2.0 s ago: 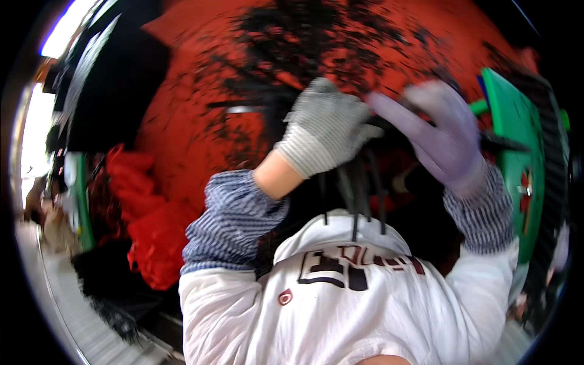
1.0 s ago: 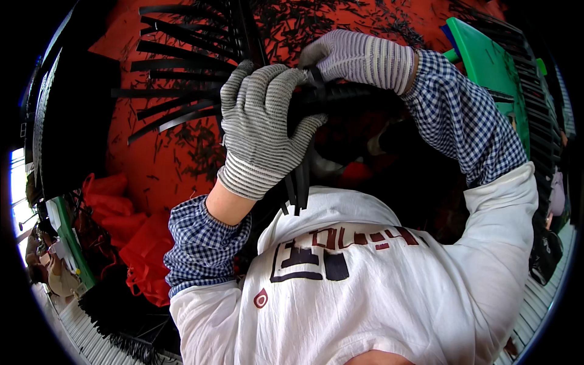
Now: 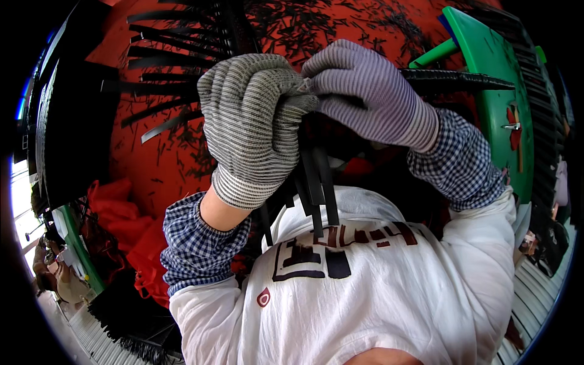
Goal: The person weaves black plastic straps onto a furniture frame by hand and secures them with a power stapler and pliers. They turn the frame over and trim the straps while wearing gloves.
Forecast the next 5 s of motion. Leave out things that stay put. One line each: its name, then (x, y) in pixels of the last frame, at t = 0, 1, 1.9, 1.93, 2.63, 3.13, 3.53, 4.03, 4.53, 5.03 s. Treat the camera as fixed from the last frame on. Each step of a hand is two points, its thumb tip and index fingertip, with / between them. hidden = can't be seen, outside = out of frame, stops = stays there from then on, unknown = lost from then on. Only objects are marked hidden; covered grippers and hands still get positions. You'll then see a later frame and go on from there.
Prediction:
black woven furniture frame with loose straps: (333, 91) (333, 93) (348, 87) (339, 85) (329, 42) (332, 65) (330, 66) (328, 64) (330, 57) (331, 54)
grey pneumatic stapler: hidden hidden (525, 219) (525, 219) (525, 219) (536, 183) (495, 62) (341, 144) (337, 132) (332, 128)
left hand: (288, 88)/(293, 79) (296, 102)/(300, 79) (301, 79)/(280, 75) (299, 79)/(279, 75) (270, 24)/(270, 20) (279, 46)/(278, 40) (289, 49)/(281, 43) (295, 50)/(286, 42) (287, 37)/(281, 30) (288, 32)/(280, 26)
right hand: (320, 107)/(309, 85) (318, 137)/(312, 124) (287, 43)/(291, 33) (313, 32)/(313, 23) (494, 189)/(500, 192) (539, 188)/(536, 185) (503, 117)/(498, 111) (362, 143)/(348, 106) (360, 132)/(346, 100) (357, 129)/(344, 98)

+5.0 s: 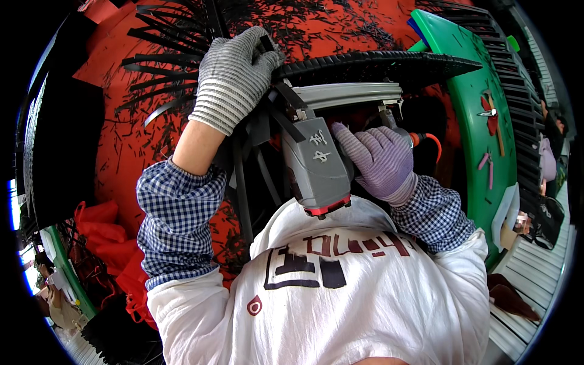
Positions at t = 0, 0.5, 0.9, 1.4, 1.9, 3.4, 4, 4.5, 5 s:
black woven furniture frame with loose straps: (319, 73) (322, 72) (319, 71) (317, 91) (310, 79) (296, 81) (303, 81) (301, 78) (293, 85)
grey pneumatic stapler: (321, 151) (323, 150) (322, 146) (500, 159) hidden hidden hidden hidden hidden
pink-handled pliers: (486, 165) (486, 165) (486, 165) (486, 165) (486, 165) (344, 44) hidden hidden hidden
left hand: (273, 50)/(264, 44) (273, 50)/(263, 43) (266, 50)/(259, 45) (252, 56)/(253, 47) (230, 73)/(218, 66) (269, 86)/(260, 61) (268, 80)/(254, 65) (272, 86)/(257, 70) (279, 93)/(265, 71)
right hand: (351, 152)/(337, 120) (350, 150)/(338, 120) (350, 149)/(343, 120) (483, 172)/(493, 170) (483, 168)/(494, 171) (357, 64)/(345, 30) (475, 140)/(486, 140) (299, 81)/(293, 53) (279, 68)/(278, 58)

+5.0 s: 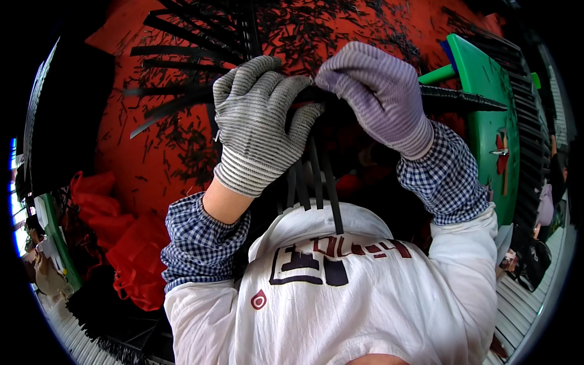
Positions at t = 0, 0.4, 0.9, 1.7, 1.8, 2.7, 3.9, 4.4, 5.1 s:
black woven furniture frame with loose straps: (328, 100) (353, 104) (351, 81) (416, 110) (416, 118) (416, 118) (429, 121) (424, 116) (435, 106)
left hand: (311, 105)/(300, 79) (309, 91)/(304, 71) (308, 91)/(299, 79) (469, 121)/(459, 57) unknown
right hand: (321, 84)/(320, 71) (417, 64)/(422, 67) (393, 21)/(399, 40) (458, 39)/(461, 32) (463, 79)/(464, 72) (389, 167)/(401, 149) (445, 158)/(448, 147) (430, 147)/(426, 148) (444, 162)/(437, 161)

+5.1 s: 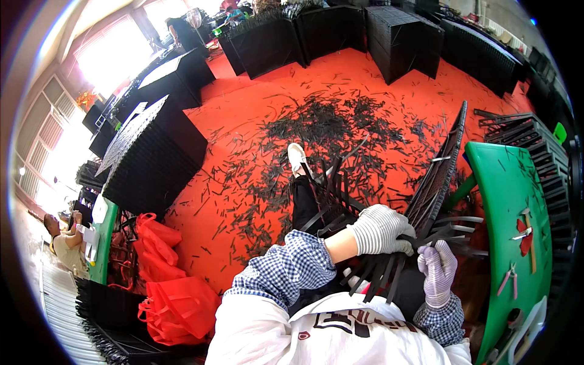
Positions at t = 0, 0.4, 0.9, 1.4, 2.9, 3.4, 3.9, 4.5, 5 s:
black woven furniture frame with loose straps: (422, 208) (426, 208) (425, 215) (421, 232) (405, 209) (410, 208) stops
left hand: (410, 252)/(407, 234) (418, 254)/(412, 236) (419, 267)/(410, 248) (411, 263)/(401, 252) (422, 264)/(410, 249) (424, 262)/(413, 247) (424, 267)/(414, 250) stops
right hand: (430, 247)/(424, 247) (441, 244)/(442, 233) (447, 254)/(444, 252) (453, 246)/(448, 243) (479, 273)/(445, 256) (435, 262)/(434, 253) (446, 253)/(438, 256) (461, 246)/(462, 232) (486, 248)/(479, 236)

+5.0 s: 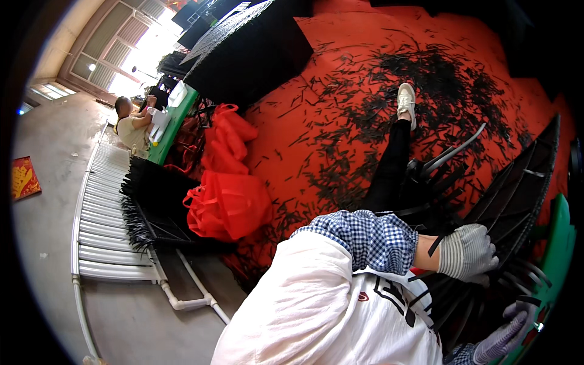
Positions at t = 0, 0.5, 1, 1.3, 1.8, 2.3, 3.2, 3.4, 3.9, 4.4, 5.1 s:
black woven furniture frame with loose straps: (502, 217) (508, 220) (505, 249) (509, 251) (505, 255) (505, 253) (511, 245) (511, 244) (510, 243) (511, 238) (513, 242)
left hand: (480, 285)/(481, 257) (492, 265)/(489, 243) (487, 263)/(486, 238) (495, 256)/(507, 242) (497, 252)/(505, 247) (505, 217)/(512, 215) (508, 239)/(515, 232) (508, 240)/(515, 233) (511, 235)/(514, 233) (517, 224)/(520, 223) (521, 228)/(520, 227)
right hand: (526, 309)/(529, 292) (515, 310)/(520, 297) (488, 289)/(501, 280) (493, 283)/(504, 274) (511, 269)/(520, 259) (511, 265)/(519, 259) (525, 240)/(527, 240) (526, 241)/(527, 239) unknown

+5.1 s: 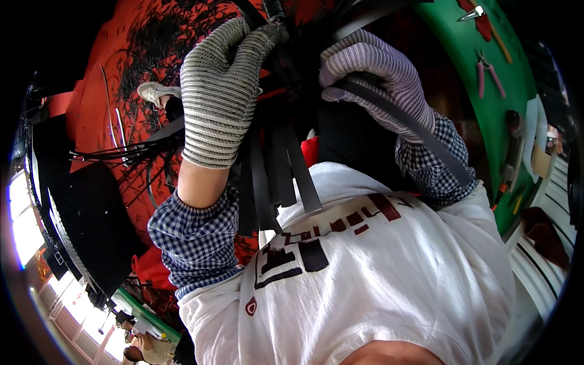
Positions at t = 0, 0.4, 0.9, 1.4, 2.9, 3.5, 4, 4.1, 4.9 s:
black woven furniture frame with loose straps: (285, 50) (294, 56) (283, 45) (290, 46) (243, 47) (244, 50) (266, 54) (268, 57) (240, 13)
left hand: (269, 30)/(272, 27) (290, 37)/(280, 33) (279, 41)/(270, 37) (273, 40)/(268, 34) (214, 60)/(212, 46) (218, 51)/(218, 45) (247, 45)/(242, 40) (247, 51)/(247, 49) (276, 41)/(268, 40)
right hand: (331, 89)/(321, 73) (338, 81)/(327, 66) (376, 106)/(346, 98) (330, 70)/(328, 41) (288, 51)/(281, 57) (283, 74)/(274, 53) (278, 52)/(267, 49) (281, 59)/(270, 51) (292, 38)/(290, 40)

